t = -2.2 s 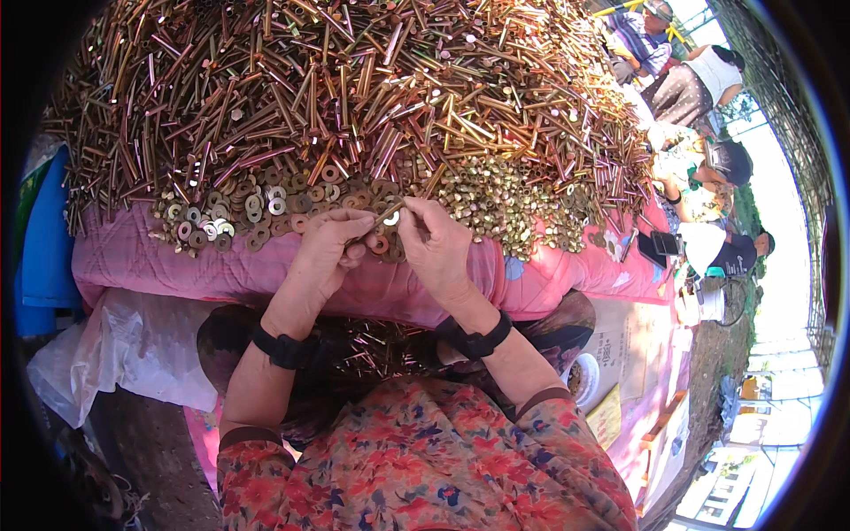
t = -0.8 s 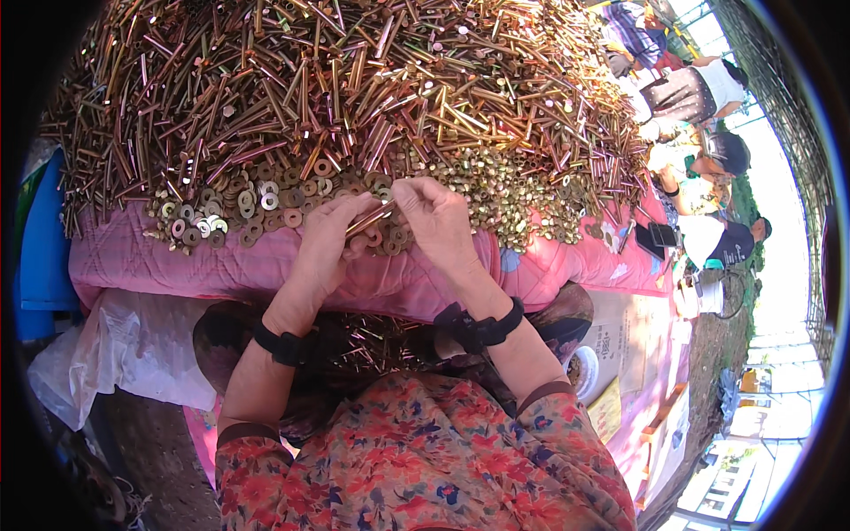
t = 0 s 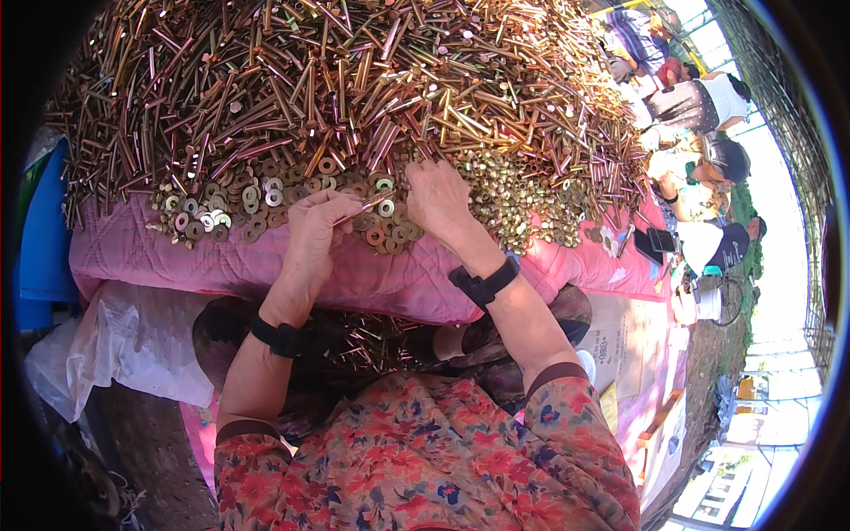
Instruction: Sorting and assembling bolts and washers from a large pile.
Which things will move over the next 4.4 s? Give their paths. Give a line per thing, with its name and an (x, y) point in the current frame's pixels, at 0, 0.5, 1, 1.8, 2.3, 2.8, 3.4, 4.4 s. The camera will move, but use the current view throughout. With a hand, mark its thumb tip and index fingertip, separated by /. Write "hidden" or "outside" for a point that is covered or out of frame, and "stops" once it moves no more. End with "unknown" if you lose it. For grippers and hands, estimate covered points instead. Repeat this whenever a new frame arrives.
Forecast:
long brass-coloured bolt: (359, 210) (368, 211) (367, 217) (370, 220) (377, 219) (372, 222) (380, 218) (380, 228)
copper-coloured metal sleeve: (361, 208) (371, 209) (376, 215) (381, 218) (389, 217) (382, 219) (391, 216) (392, 227)
small brass cone nut: hidden (408, 195) (397, 209) (403, 212) (406, 214) (411, 211) (409, 213) (412, 225)
left hand: (357, 203)/(354, 200) (360, 203)/(360, 203) (359, 211)/(358, 211) (362, 214)/(360, 217) (370, 215)/(366, 217) (368, 209)/(365, 215) (374, 210)/(370, 214) (373, 222)/(370, 223)
right hand: (420, 189)/(418, 180) (413, 197)/(411, 188) (404, 210)/(402, 201) (407, 212)/(404, 210) (410, 215)/(409, 213) (417, 216)/(416, 206) (418, 205)/(418, 209) (418, 225)/(420, 225)

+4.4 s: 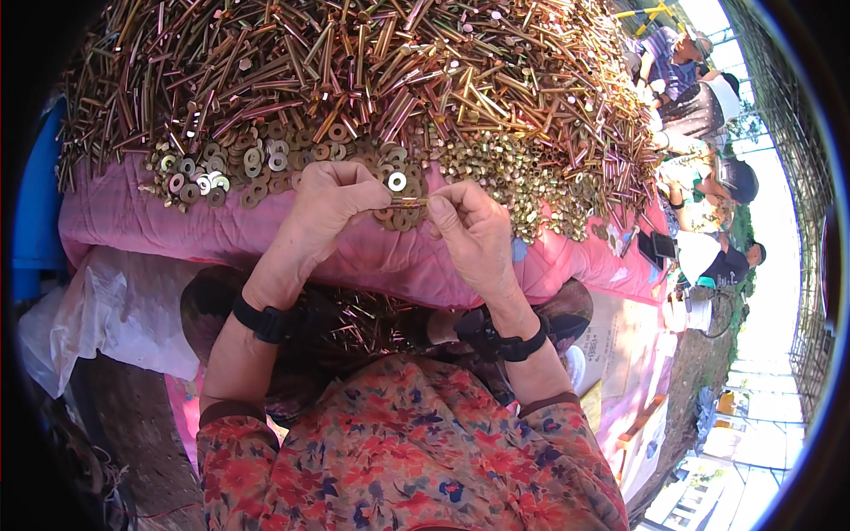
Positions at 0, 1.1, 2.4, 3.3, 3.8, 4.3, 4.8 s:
long brass-coloured bolt: (392, 202) (426, 218) (430, 226) (417, 228) stops
copper-coloured metal sleeve: (405, 202) (442, 217) (443, 226) (434, 227) (437, 231) (439, 232) (432, 234)
small brass cone nut: (426, 202) (474, 216) (462, 226) (463, 227) (458, 232) (455, 232) (448, 235)
left hand: (385, 195)/(382, 195) (421, 208)/(416, 210) (421, 219)/(419, 222) (416, 215)/(406, 220) (418, 221)/(409, 223) (419, 228)/(416, 229) (415, 226)/(409, 229)
right hand: (433, 202)/(434, 202) (471, 225)/(475, 209) (467, 221)/(467, 230) (464, 234)/(466, 224) (463, 229)/(458, 229) (459, 219)/(451, 237) (467, 222)/(439, 246)

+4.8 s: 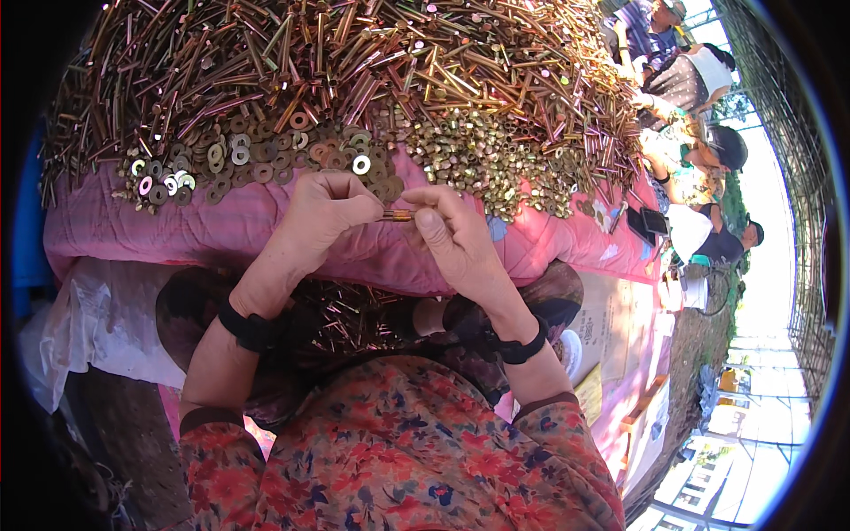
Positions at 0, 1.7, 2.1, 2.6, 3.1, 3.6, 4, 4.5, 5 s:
shiny flat washer: (361, 165) (361, 165) (363, 165) (383, 130) hidden hidden hidden hidden hidden
long brass-coloured bolt: hidden hidden (319, 128) (357, 150) (323, 137) (340, 149) (335, 172) (327, 148) (336, 163)
copper-coloured metal sleeve: hidden hidden hidden hidden hidden (406, 136) (368, 161) (336, 141) (341, 160)
left hand: (377, 208)/(372, 212) (256, 73)/(248, 62) (301, 123)/(308, 135) (346, 149)/(349, 172) (318, 137)/(325, 149) (329, 151)/(331, 159) (341, 148)/(347, 149) (328, 143)/(330, 145) (332, 150)/(327, 162)
right hand: (431, 198)/(406, 227) (377, 168)/(385, 171) (364, 167)/(372, 161) (382, 137)/(385, 136) (393, 83)/(398, 78) (439, 122)/(427, 127) (408, 139)/(398, 150) (393, 155)/(392, 147) (389, 152)/(390, 140)

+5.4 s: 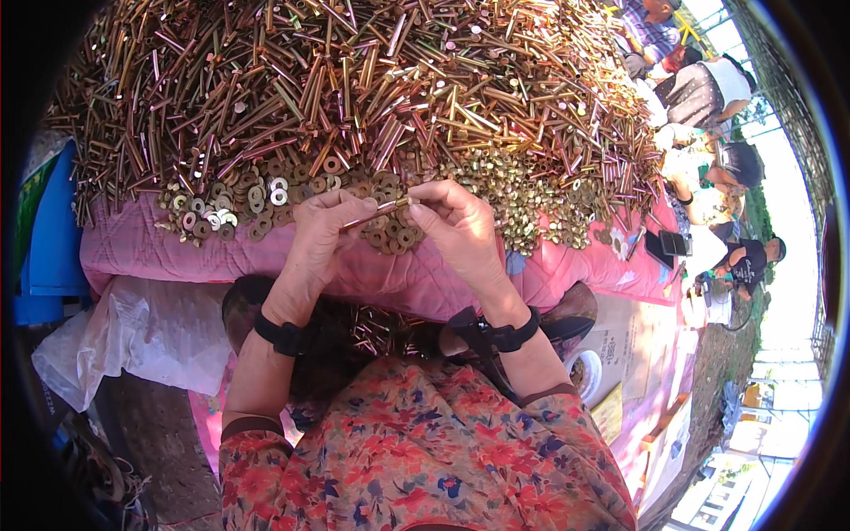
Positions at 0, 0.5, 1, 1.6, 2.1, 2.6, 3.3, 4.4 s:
long brass-coloured bolt: (371, 215) (381, 218) (380, 218) (379, 218) (382, 295) hidden hidden hidden
copper-coloured metal sleeve: (376, 212) (391, 217) (390, 218) (388, 216) (388, 299) hidden hidden hidden
small brass cone nut: (405, 202) (409, 214) (405, 216) (405, 214) (417, 320) hidden hidden hidden
long brass-coloured bolt: hidden hidden hidden hidden hidden hidden (299, 175) (343, 188)
left hand: (370, 203)/(359, 213) (374, 215)/(367, 222) (373, 216)/(366, 224) (372, 212)/(366, 219) (380, 221)/(372, 225) (302, 105)/(289, 95) (316, 177)/(313, 170) (330, 193)/(333, 182)
right hand: (415, 208)/(412, 196) (413, 203)/(416, 222) (409, 219)/(414, 182) (415, 219)/(433, 154) (424, 204)/(425, 178) (402, 214)/(404, 195) (370, 212)/(369, 197) (384, 169)/(394, 159)

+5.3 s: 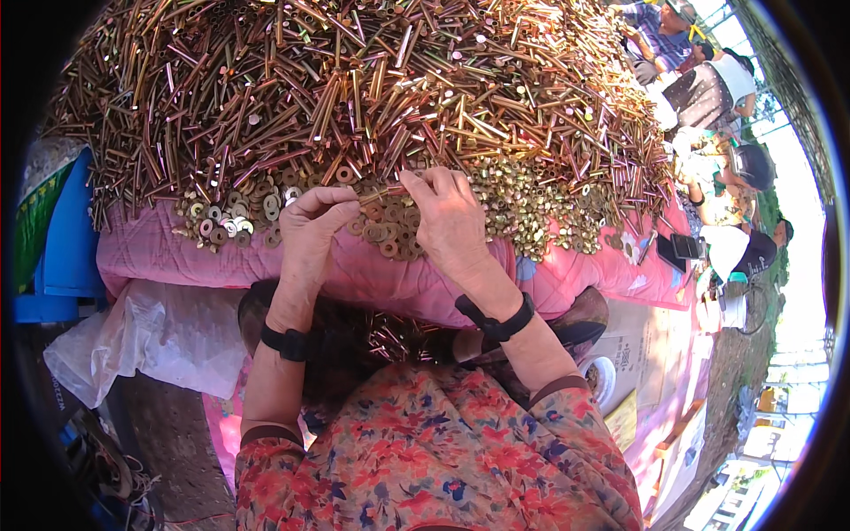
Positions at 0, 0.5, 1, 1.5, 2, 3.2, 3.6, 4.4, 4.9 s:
long brass-coloured bolt: (361, 200) (358, 234) (364, 205) (373, 209) (377, 216) (378, 226) (380, 221) (382, 224) (401, 324)
copper-coloured metal sleeve: (396, 190) (372, 230) (376, 197) (384, 205) (389, 213) (389, 224) (391, 220) (392, 222) (405, 327)
small brass cone nut: hidden hidden hidden (410, 198) (407, 208) (408, 221) (407, 216) (406, 220) (430, 347)
left hand: (350, 205)/(349, 193) (359, 201)/(376, 214) (358, 202)/(357, 201) (365, 208)/(359, 211) (370, 216)/(364, 219) (369, 221)/(360, 227) (370, 219)/(362, 225) (372, 221)/(366, 226) (379, 245)/(380, 242)
right hand: (428, 206)/(411, 178) (391, 232)/(386, 213) (448, 213)/(446, 202) (421, 203)/(416, 194) (411, 214)/(408, 202) (412, 221)/(411, 208) (407, 222)/(413, 218) (412, 218)/(424, 166) (428, 209)/(432, 185)

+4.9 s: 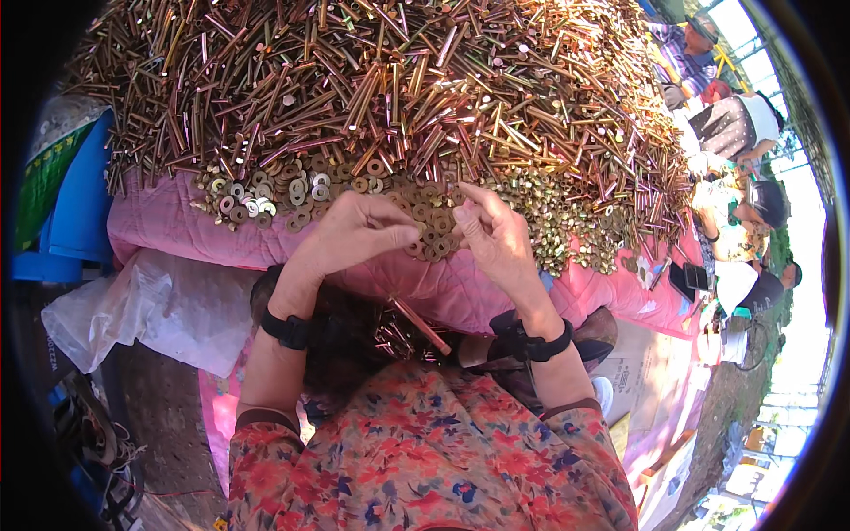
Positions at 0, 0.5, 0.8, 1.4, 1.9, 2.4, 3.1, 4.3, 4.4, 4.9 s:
long brass-coloured bolt: hidden hidden (339, 137) (378, 220) (355, 212) (343, 188) (392, 213) (394, 223) (398, 216) (388, 215)
copper-coloured metal sleeve: hidden hidden hidden hidden hidden hidden (419, 200) (408, 219) (410, 213) (396, 210)
left hand: (406, 243)/(406, 240) (304, 135)/(299, 132) (332, 142)/(323, 142) (381, 198)/(392, 192) (352, 184)/(353, 183) (342, 180)/(344, 176) (384, 209)/(385, 208) (388, 207)/(394, 214) (388, 206)/(394, 213) (382, 208)/(382, 206)
right hand: (458, 212)/(463, 188) (449, 223)/(452, 205) (418, 213)/(422, 199) (412, 184)/(408, 176) (382, 180)/(378, 172) (381, 172)/(374, 158) (427, 208)/(419, 184) (446, 204)/(449, 199) (459, 197)/(463, 195) (469, 201)/(474, 196)

